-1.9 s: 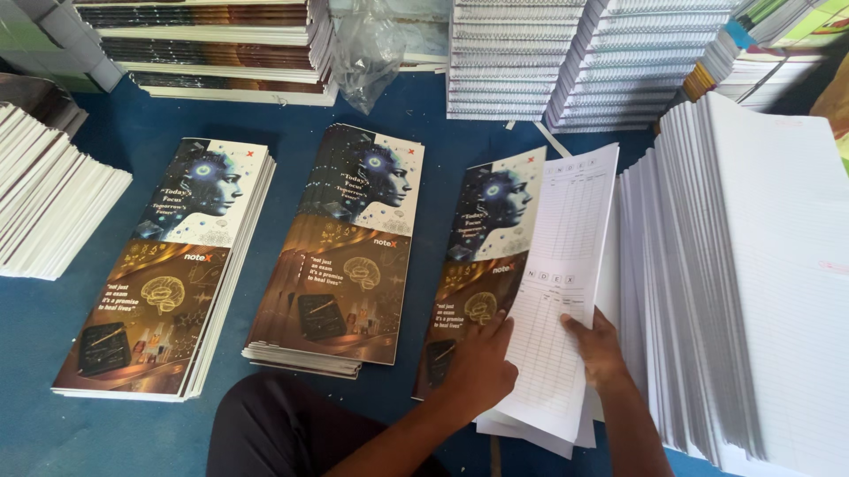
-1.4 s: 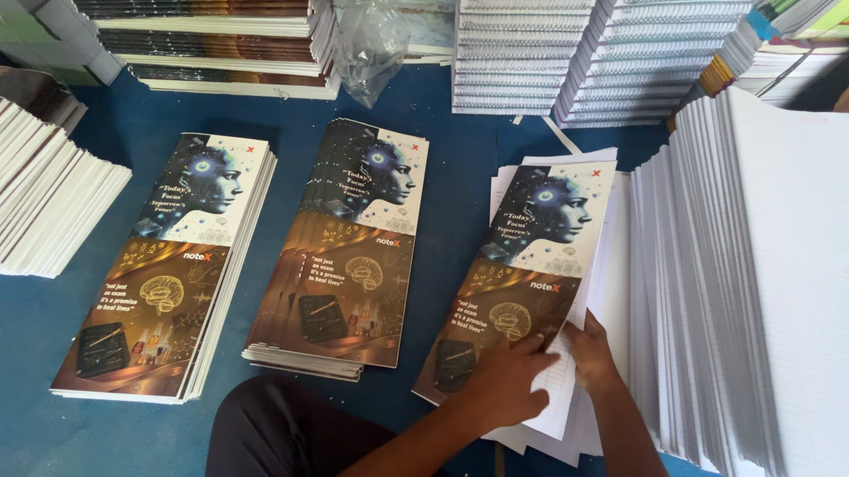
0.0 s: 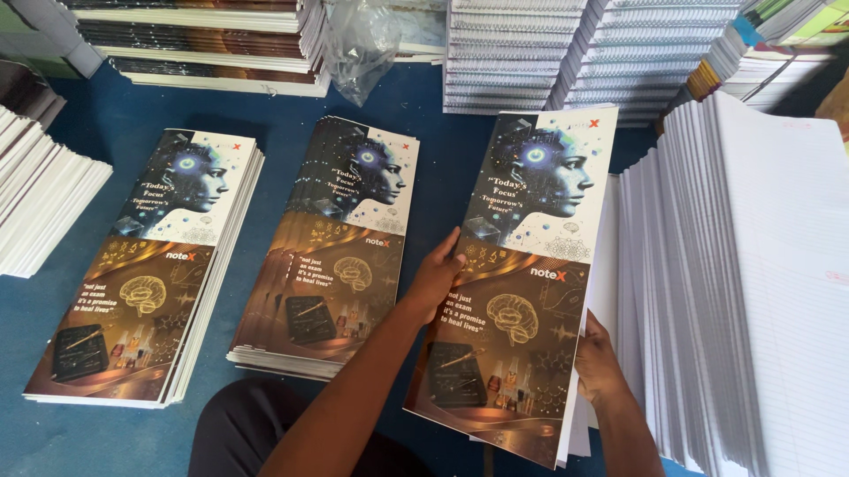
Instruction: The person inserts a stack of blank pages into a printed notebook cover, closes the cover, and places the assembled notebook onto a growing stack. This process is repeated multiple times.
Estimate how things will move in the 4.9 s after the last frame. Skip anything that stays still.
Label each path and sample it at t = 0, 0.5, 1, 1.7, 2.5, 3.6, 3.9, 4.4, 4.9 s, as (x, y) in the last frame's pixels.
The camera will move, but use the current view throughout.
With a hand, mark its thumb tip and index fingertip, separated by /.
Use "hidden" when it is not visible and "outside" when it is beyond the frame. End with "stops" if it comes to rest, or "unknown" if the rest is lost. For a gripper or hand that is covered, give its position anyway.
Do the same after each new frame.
printed noteX notebook cover: (520, 272) (526, 272) (531, 267) (514, 278) (508, 294) (449, 251) (351, 222) (195, 225) (167, 253)
left hand: (463, 255)/(458, 229) (468, 256)/(462, 232) (476, 257)/(467, 231) (466, 272)/(459, 249) (468, 283)/(461, 261) (407, 273)/(406, 250) (309, 244)/(297, 223) (147, 247)/(154, 225) (119, 272)/(125, 252)
right hand: (556, 328)/(555, 305) (560, 329)/(557, 312) (565, 330)/(561, 322) (539, 348)/(543, 322) (567, 305)/(540, 313) (490, 281)/(499, 250) (392, 248)/(402, 219) (254, 256)/(270, 221) (218, 280)/(223, 249)

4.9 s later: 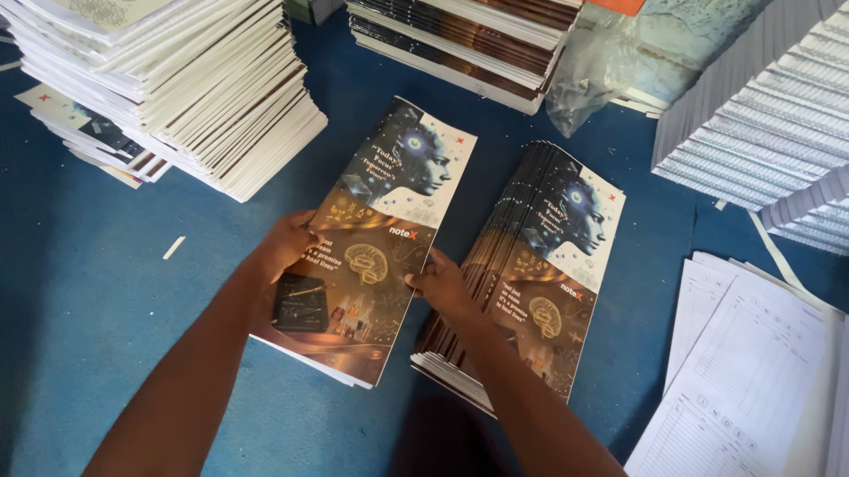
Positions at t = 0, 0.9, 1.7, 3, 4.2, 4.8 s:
folded white index sheet: (736, 395) (736, 395) (736, 395) (730, 406) (736, 405) (752, 419)
left hand: (323, 237)/(329, 218) (321, 242)/(315, 234) (351, 232)/(339, 212) (668, 475)/(662, 440) outside (682, 459)/(664, 411)
right hand: (408, 277)/(415, 246) (391, 279)/(407, 251) (523, 297)/(535, 258) outside outside outside/(721, 464)

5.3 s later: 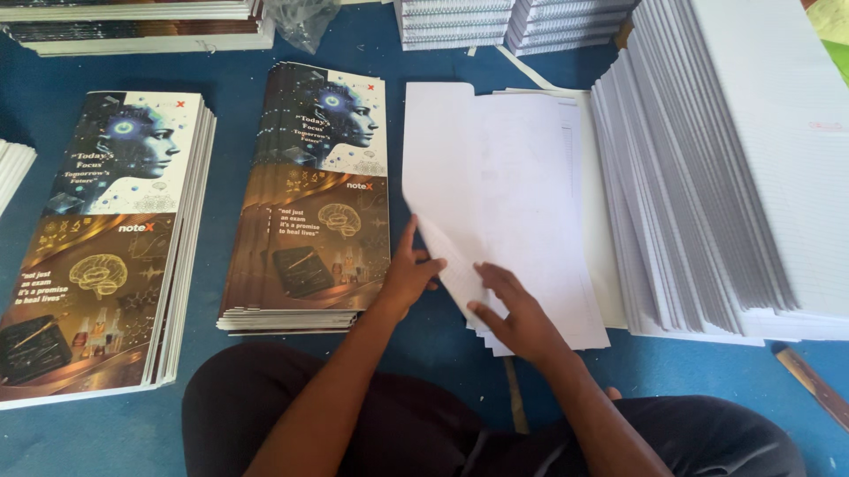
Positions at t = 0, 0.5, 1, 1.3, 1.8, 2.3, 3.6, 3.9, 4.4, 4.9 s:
folded white index sheet: (511, 215) (501, 214) (501, 214) (495, 216) (491, 217) (493, 220) (500, 222) (495, 222) stops
folded bundle of ruled pages: (783, 140) (783, 140) (783, 140) (783, 140) (783, 140) (783, 140) (783, 140) (777, 140) (761, 146) (774, 130)
left hand: (446, 262)/(411, 216) (406, 257)/(379, 202) (424, 247)/(399, 241) (390, 255)/(391, 232) (388, 270)/(389, 258) (399, 257)/(396, 245) (397, 258)/(393, 247) (401, 257)/(398, 247) (401, 258)/(398, 247) (407, 270)/(366, 244)
right hand: (471, 306)/(476, 265) (512, 305)/(541, 273) (516, 311)/(546, 283) (521, 312)/(550, 284) (520, 310)/(549, 283) (602, 245)/(609, 218) (742, 180)/(753, 193) (771, 194)/(837, 222) (787, 203)/(842, 218) (829, 163)/(825, 146)

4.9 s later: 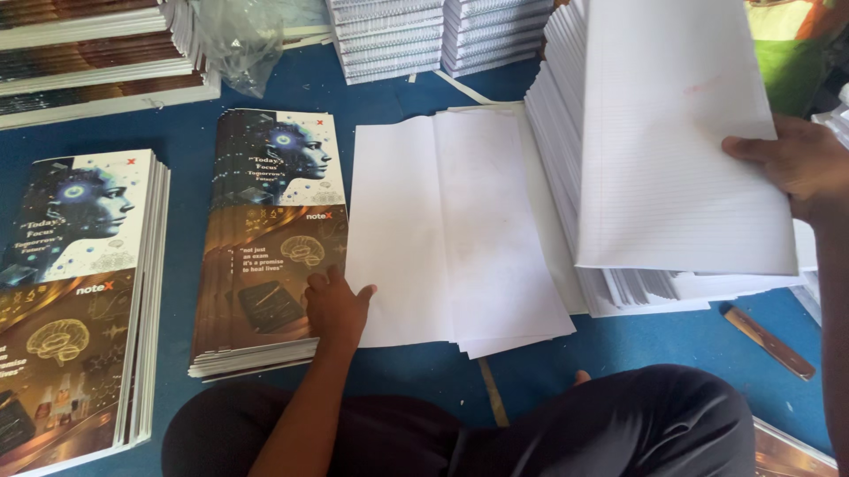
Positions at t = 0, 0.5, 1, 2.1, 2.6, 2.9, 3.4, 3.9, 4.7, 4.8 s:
folded white index sheet: (447, 229) (444, 229) (421, 232) (409, 233) (408, 232) (419, 221) (474, 216) (471, 209) (462, 201) (462, 201)
folded bundle of ruled pages: (677, 119) (559, 147) (503, 205) (483, 210) (482, 210) (484, 210) hidden hidden hidden hidden
left hand: (375, 290)/(332, 270) (373, 302)/(333, 287) (375, 301)/(333, 288) (377, 312)/(328, 281) (367, 277)/(370, 271) (422, 256)/(429, 248) (441, 258)/(428, 234) (412, 214)/(407, 208) (398, 192)/(395, 175) (398, 190)/(395, 172)
right hand: (729, 142)/(726, 128) (594, 177)/(597, 161) (533, 228)/(540, 213) (514, 233)/(519, 220) (513, 232)/(516, 220) (514, 236)/(522, 224) (513, 236)/(511, 228) (511, 229)/(504, 224) (507, 224)/(497, 225) (507, 225)/(497, 228)

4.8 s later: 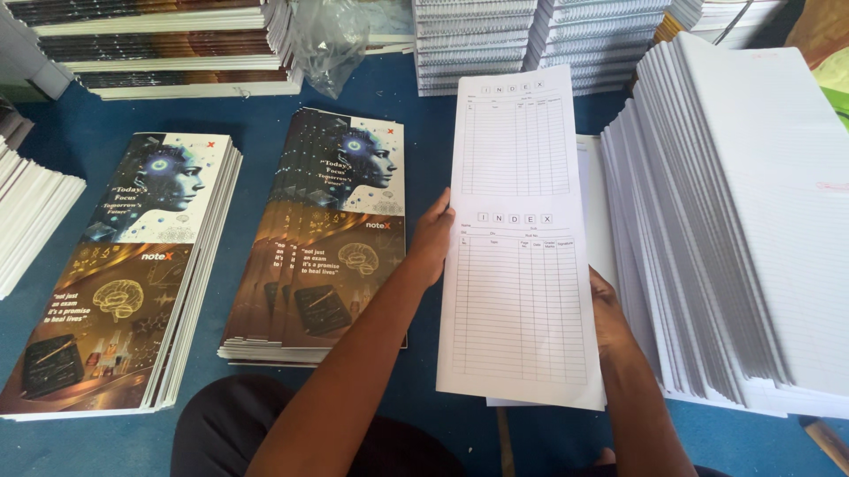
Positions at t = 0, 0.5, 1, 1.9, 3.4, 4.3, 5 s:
folded white index sheet: (517, 232) (515, 231) (511, 231) (518, 227) (508, 279) (510, 284) (515, 277)
left hand: (453, 209)/(453, 190) (450, 209)/(450, 192) (456, 204)/(465, 208) (473, 205)/(477, 204) (449, 276)/(446, 280) (395, 331)/(397, 309) (386, 279)/(373, 283)
right hand: (561, 267)/(549, 266) (559, 270)/(551, 265) (550, 275)/(540, 274) (601, 257)/(567, 272) (530, 299)/(537, 289) (534, 303)/(543, 294) (541, 296)/(550, 285)

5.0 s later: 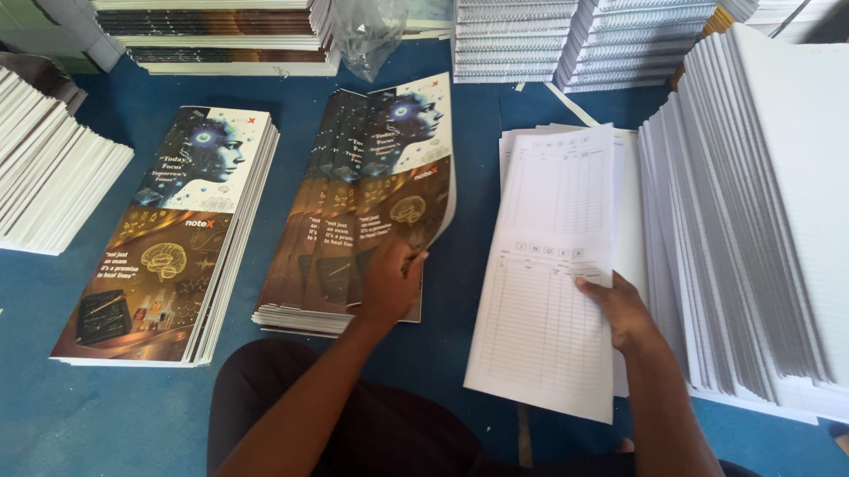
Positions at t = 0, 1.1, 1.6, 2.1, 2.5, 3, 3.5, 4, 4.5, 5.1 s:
folded white index sheet: (548, 262) (584, 249) (591, 251) (626, 223) (612, 222) hidden hidden hidden hidden hidden
printed noteX notebook cover: (402, 188) (470, 203) (514, 217) (548, 234) (531, 232) (543, 232) (542, 228) (544, 226) (549, 224) (538, 237)
left hand: (424, 254)/(411, 257) (454, 240)/(465, 263) (509, 271)/(503, 301) (515, 261)/(503, 252) (474, 221)/(467, 194) (481, 217)/(477, 190) (480, 217)/(475, 190) (481, 216)/(475, 189) (488, 215)/(479, 187) (487, 232)/(478, 205)
right hand: (575, 281)/(583, 273) (604, 269)/(617, 259) (586, 269)/(588, 262) (596, 266)/(594, 253) (585, 268)/(583, 254) (585, 279)/(585, 255) (585, 279)/(583, 256) (584, 276)/(581, 260) (590, 275)/(587, 268) (572, 284)/(569, 264)

